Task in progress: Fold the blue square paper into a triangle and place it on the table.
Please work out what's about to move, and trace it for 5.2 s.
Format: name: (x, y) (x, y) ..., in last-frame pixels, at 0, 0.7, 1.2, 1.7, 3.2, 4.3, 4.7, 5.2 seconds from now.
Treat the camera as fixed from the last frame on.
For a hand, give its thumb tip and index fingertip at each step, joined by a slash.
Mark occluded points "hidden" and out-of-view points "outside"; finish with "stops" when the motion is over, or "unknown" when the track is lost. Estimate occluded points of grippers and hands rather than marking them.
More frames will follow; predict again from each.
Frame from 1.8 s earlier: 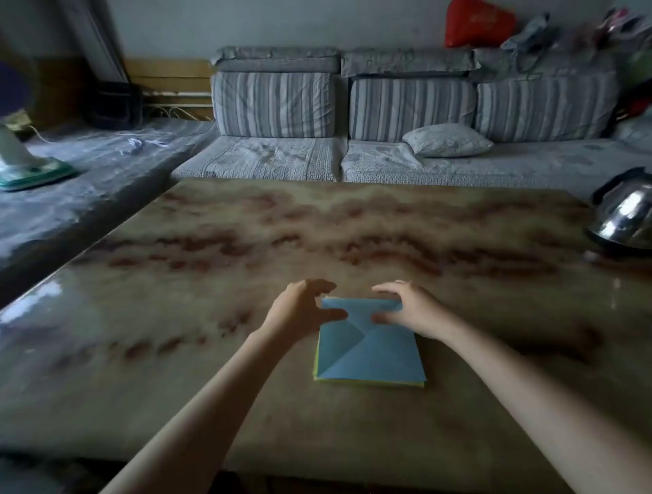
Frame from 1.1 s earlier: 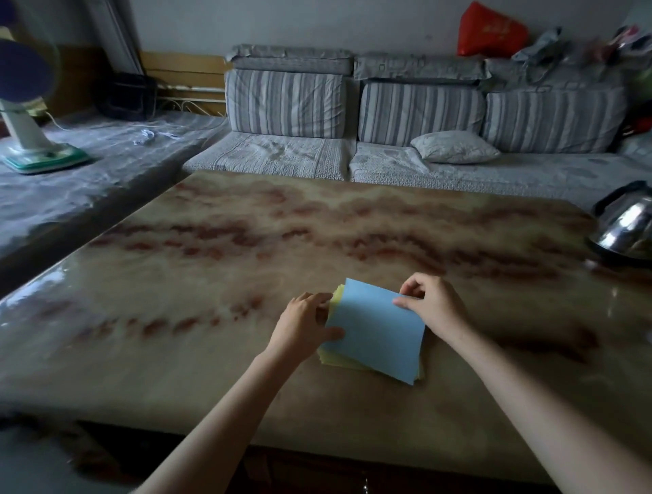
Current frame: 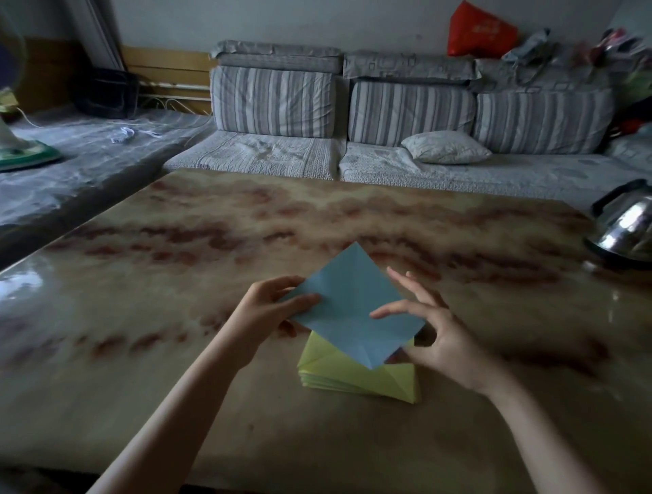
blue square paper: (357, 306) (367, 303) (369, 309) (371, 308) (347, 293) (359, 308) (363, 298) (359, 308)
left hand: (317, 296)/(317, 290) (343, 313)/(336, 292) (338, 317)/(333, 298) (332, 302)/(328, 292) (336, 309)/(330, 296) (273, 268)/(281, 268) (339, 302)/(337, 292) (341, 316)/(345, 304)
right hand: (375, 359)/(367, 317) (386, 309)/(402, 285) (389, 302)/(387, 303) (390, 299)/(393, 304) (366, 352)/(366, 309) (364, 342)/(365, 335) (361, 328)/(361, 318) (372, 337)/(367, 318)

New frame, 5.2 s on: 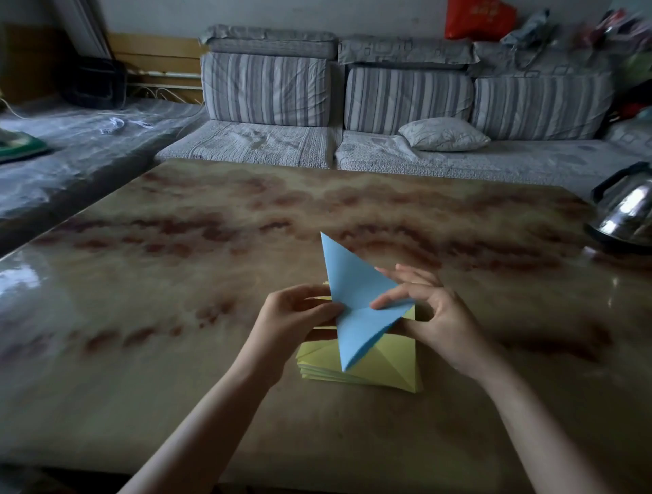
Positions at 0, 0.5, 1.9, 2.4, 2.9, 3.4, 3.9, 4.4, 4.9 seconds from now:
blue square paper: (360, 297) (369, 284) (348, 331) (350, 340) (362, 328) (371, 319) (376, 318) (386, 320) (443, 285)
left hand: (341, 305)/(345, 293) (354, 300)/(352, 290) (345, 289)/(345, 299) (349, 300)/(350, 303) (353, 315)/(350, 315) (340, 328)/(344, 308) (341, 323)/(338, 314) (363, 309)/(358, 295) (340, 310)/(321, 285)
right hand: (373, 326)/(367, 307) (372, 301)/(390, 276) (365, 317)/(367, 316) (387, 314)/(381, 301) (365, 309)/(375, 311) (380, 300)/(388, 301) (389, 297)/(395, 299) (390, 304)/(397, 306) (462, 289)/(465, 280)

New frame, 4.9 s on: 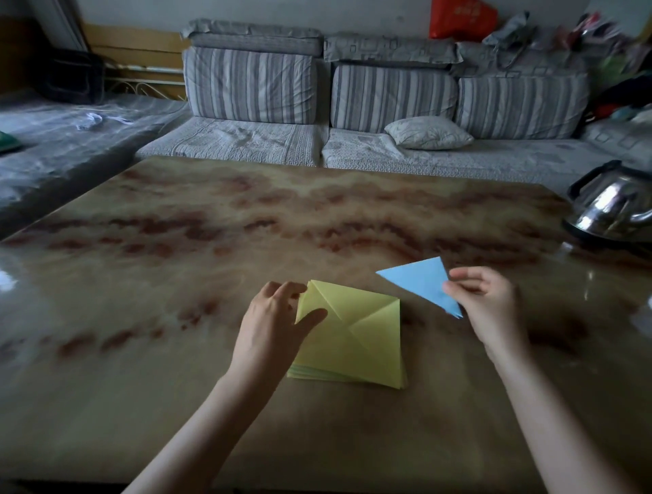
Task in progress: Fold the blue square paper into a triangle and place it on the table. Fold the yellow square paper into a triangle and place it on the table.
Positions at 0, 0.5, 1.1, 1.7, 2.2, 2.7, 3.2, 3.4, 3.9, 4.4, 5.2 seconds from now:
blue square paper: (426, 281) (424, 293) (408, 288) stops
yellow square paper: (348, 331) (345, 330) (338, 316) (338, 309) (357, 285) (340, 286) (333, 284) (341, 288) (340, 291) (333, 291) (337, 308)
left hand: (325, 309)/(306, 284) (316, 328)/(300, 295) (307, 286)/(309, 284) (302, 295)/(304, 284) (308, 267)/(326, 284) (312, 284)/(316, 287) (335, 302)/(321, 288) (340, 305)/(326, 290) (330, 300)/(322, 287) (322, 297)/(316, 279) (284, 273)/(282, 256)
right hand: (446, 285)/(449, 276) (450, 281)/(445, 281) (378, 301)/(383, 271) (378, 337)/(368, 311) (380, 297)/(393, 275) (368, 305)/(370, 298) (347, 323)/(351, 304) (344, 332)/(347, 310) (348, 345)/(340, 313) (370, 373)/(340, 311) (341, 331)/(338, 322)

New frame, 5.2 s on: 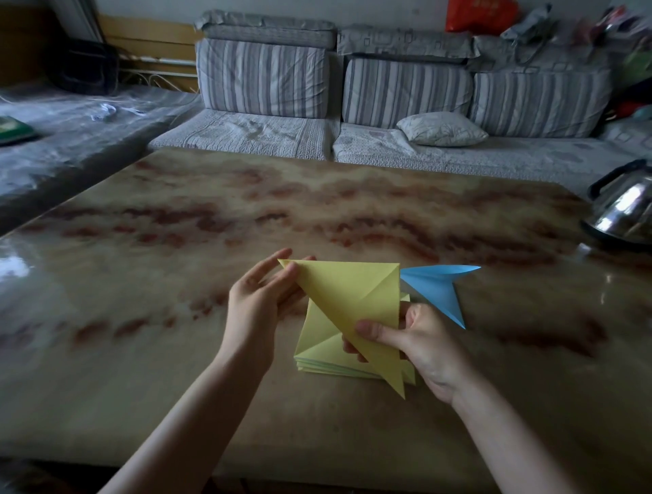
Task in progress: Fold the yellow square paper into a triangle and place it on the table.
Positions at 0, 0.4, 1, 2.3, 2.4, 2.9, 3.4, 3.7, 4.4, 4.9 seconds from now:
yellow square paper: (359, 300) (377, 297) (357, 305) (361, 302) (360, 312) (356, 332) (355, 335) (348, 328) (356, 334) (365, 330)
left hand: (297, 266)/(296, 248) (276, 257)/(279, 242) (338, 301)/(343, 292) (332, 281)/(345, 279) (338, 288)/(349, 288) (358, 297)/(359, 301) (357, 297)/(359, 300) (343, 289)/(344, 295) (348, 295)/(354, 297) (365, 300)/(361, 302)
right hand: (354, 326)/(350, 317) (371, 320)/(368, 312) (417, 315)/(378, 270) (384, 285)/(415, 236) (394, 277)/(397, 253) (367, 307)/(366, 307) (365, 307)/(362, 307) (371, 316)/(370, 316) (396, 305)/(392, 297) (369, 311)/(374, 307)

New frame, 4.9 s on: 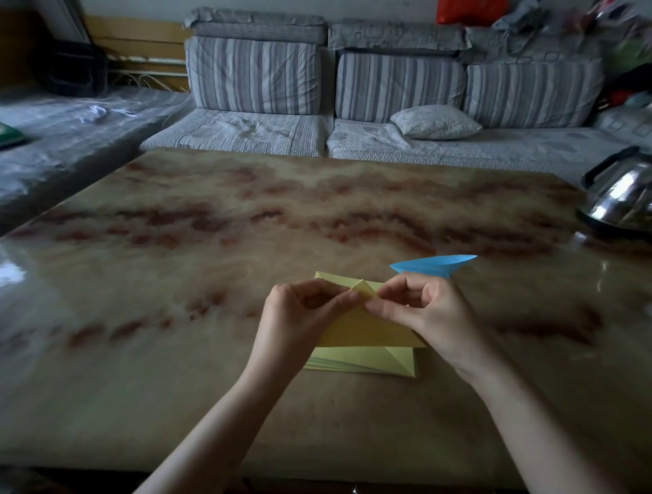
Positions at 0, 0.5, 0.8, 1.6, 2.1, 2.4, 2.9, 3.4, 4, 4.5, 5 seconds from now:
yellow square paper: (363, 325) (376, 327) (383, 320) (390, 320) (434, 313) (405, 332) (431, 306) (464, 304) (451, 299) (479, 302) (479, 302)
yellow square paper: (372, 358) (372, 358) (372, 358) (372, 358) (372, 358) (372, 358) (372, 358) (360, 324) (339, 302) (343, 283) (353, 299)
left hand: (362, 295)/(358, 297) (368, 300)/(365, 306) (363, 304)/(356, 309) (359, 308)/(342, 328) (329, 294)/(334, 298) (367, 324)/(370, 311) (335, 307)/(342, 303) (332, 332)/(308, 299) (301, 305)/(297, 303) (302, 281)/(305, 281) (310, 277)/(310, 266)
right hand: (366, 306)/(371, 302) (371, 279)/(373, 288) (384, 275)/(387, 282) (393, 276)/(396, 282) (434, 272)/(435, 278) (396, 287)/(392, 293) (449, 308)/(449, 295) (484, 282)/(483, 284) (450, 310)/(444, 311) (450, 273)/(440, 269) (402, 287)/(405, 266)

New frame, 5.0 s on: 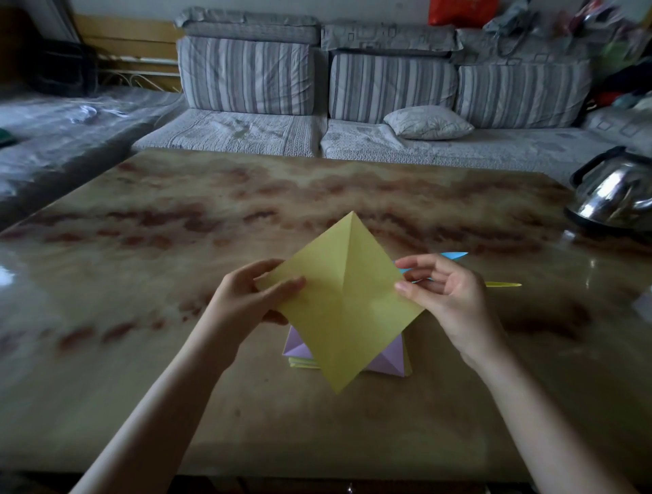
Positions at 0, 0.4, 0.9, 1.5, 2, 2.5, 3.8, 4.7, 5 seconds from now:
yellow square paper: (344, 297) (341, 286) (343, 263) (340, 270) (341, 272) (353, 282) (360, 285) (337, 288) (346, 295)
left hand: (303, 277)/(303, 266) (299, 274)/(310, 269) (287, 247)/(314, 261) (307, 274)/(306, 276) (332, 285)/(329, 270) (336, 286)/(332, 276) (341, 294)/(340, 286) (321, 288)/(322, 278) (332, 295)/(336, 284)
right hand: (394, 286)/(397, 264) (400, 288)/(389, 282) (388, 283)/(392, 284) (373, 295)/(386, 267) (357, 310)/(361, 285) (346, 318)/(338, 311) (339, 332)/(337, 319) (399, 279)/(397, 253) (366, 329)/(354, 301)

